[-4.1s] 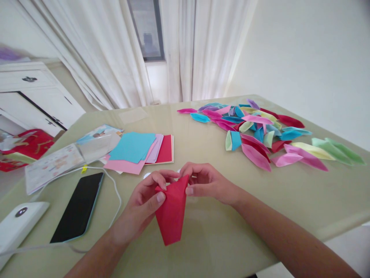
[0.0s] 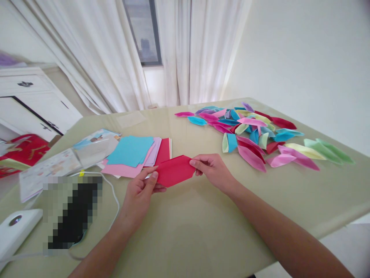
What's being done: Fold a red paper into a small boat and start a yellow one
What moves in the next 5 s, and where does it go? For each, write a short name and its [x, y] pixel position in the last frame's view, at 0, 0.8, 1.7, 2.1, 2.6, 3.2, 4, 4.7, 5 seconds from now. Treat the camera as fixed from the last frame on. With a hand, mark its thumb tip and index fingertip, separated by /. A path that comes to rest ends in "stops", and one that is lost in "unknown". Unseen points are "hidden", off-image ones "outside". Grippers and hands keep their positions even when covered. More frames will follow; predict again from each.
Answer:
left hand: [161, 172]/[161, 168] [161, 174]/[158, 170] [163, 174]/[164, 171] [163, 175]/[165, 173] [165, 177]/[166, 178] [162, 182]/[167, 176] [164, 185]/[169, 183] [161, 182]/[162, 182] [159, 176]/[160, 176]
right hand: [189, 161]/[190, 171] [189, 164]/[190, 162] [186, 168]/[183, 168] [185, 170]/[184, 174] [185, 174]/[189, 179] [186, 185]/[183, 176] [185, 183]/[185, 180] [185, 182]/[182, 174] [190, 172]/[188, 159]

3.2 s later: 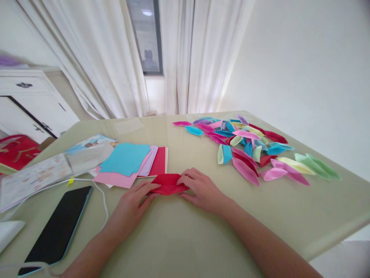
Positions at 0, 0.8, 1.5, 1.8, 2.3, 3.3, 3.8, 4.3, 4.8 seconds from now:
red folded paper: [168, 185] [169, 187] [167, 184] [168, 175] [168, 183] [166, 197] [160, 201] [164, 198] [164, 197]
left hand: [156, 192]/[161, 186] [158, 195]/[162, 194] [154, 192]/[156, 192] [152, 186]/[154, 186] [160, 195]/[163, 181] [165, 200]/[169, 193] [165, 201]/[171, 193] [166, 200]/[170, 195] [168, 204]/[170, 201]
right hand: [180, 196]/[177, 186] [179, 194]/[179, 191] [179, 192]/[177, 184] [184, 183]/[183, 170] [180, 189]/[179, 188] [175, 207]/[167, 209] [172, 204]/[172, 195] [171, 204]/[174, 204] [170, 201]/[173, 203]

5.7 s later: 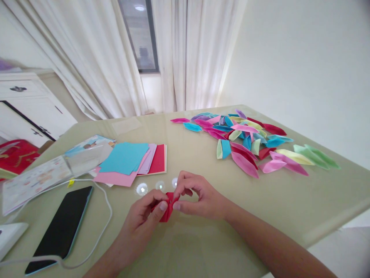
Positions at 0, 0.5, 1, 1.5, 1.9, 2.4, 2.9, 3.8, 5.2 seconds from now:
red folded paper: [168, 206] [164, 202] [167, 202] [167, 202] [166, 204] [168, 195] [169, 192] [159, 193] [164, 173]
left hand: [166, 201]/[168, 210] [167, 207]/[170, 195] [163, 203]/[167, 192] [161, 202]/[163, 190] [161, 206]/[165, 190] [161, 206]/[163, 197] [161, 202]/[170, 195] [159, 209]/[166, 204] [153, 186]/[149, 178]
right hand: [173, 210]/[174, 204] [173, 204]/[175, 201] [174, 207]/[176, 205] [174, 212]/[176, 208] [171, 216]/[174, 212] [170, 210]/[171, 207] [171, 206]/[168, 200] [169, 205]/[175, 196] [178, 181]/[178, 173]

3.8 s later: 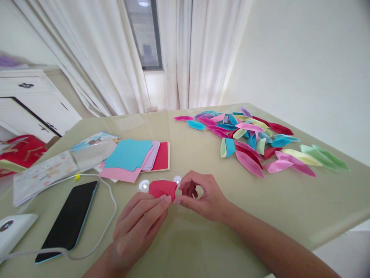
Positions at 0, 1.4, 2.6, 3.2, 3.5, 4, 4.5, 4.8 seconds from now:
red folded paper: [163, 190] [168, 170] [170, 171] [171, 176] [171, 174] [171, 174] [171, 170] [171, 170]
left hand: [163, 205]/[170, 201] [157, 183]/[153, 175] [157, 182]/[162, 181] [158, 182]/[160, 184] [155, 182]/[154, 174] [158, 181]/[156, 178] [156, 178]/[154, 173] [155, 176]/[156, 171]
right hand: [173, 201]/[179, 193] [182, 179]/[181, 171] [184, 175]/[179, 178] [185, 172]/[185, 178] [188, 168]/[186, 175] [184, 172]/[184, 174] [186, 169]/[185, 171] [187, 168]/[186, 169]

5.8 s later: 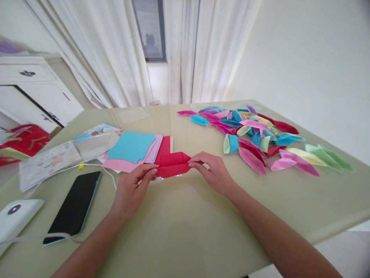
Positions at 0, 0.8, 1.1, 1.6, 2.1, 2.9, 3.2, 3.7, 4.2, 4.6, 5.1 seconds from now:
left hand: [156, 170]/[158, 167] [156, 170]/[158, 167] [153, 169]/[157, 166] [159, 170]/[159, 166] [163, 181]/[167, 172] [157, 174]/[162, 168] [161, 174]/[160, 163] [157, 171]/[161, 169] [162, 174]/[163, 169] [162, 173]/[163, 170] [164, 177]/[166, 167]
right hand: [189, 162]/[188, 166] [196, 157]/[191, 161] [196, 158]/[191, 158] [197, 157]/[196, 157] [183, 171]/[185, 164] [192, 166]/[185, 166] [192, 165]/[182, 161] [190, 165]/[182, 162] [190, 164]/[185, 166] [189, 162]/[188, 172] [189, 164]/[186, 174]

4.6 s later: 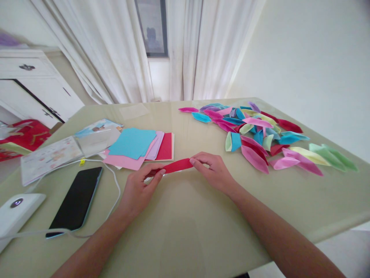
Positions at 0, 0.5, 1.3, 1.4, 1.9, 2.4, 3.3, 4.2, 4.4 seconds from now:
red folded paper: [177, 166] [177, 168] [178, 173] [178, 173] stops
left hand: [164, 170]/[165, 167] [165, 173]/[167, 164] [167, 177]/[170, 174] [170, 182]/[172, 173] [167, 177]/[170, 173] [164, 178]/[167, 177] [164, 178]/[171, 177] [163, 171]/[165, 172] [162, 170]/[162, 172]
right hand: [191, 160]/[190, 169] [190, 161]/[187, 171] [188, 167]/[188, 172] [188, 167]/[189, 171] [188, 172]/[185, 172] [188, 174]/[183, 172] [184, 177]/[180, 178] [186, 167]/[189, 170] [187, 166]/[190, 173]

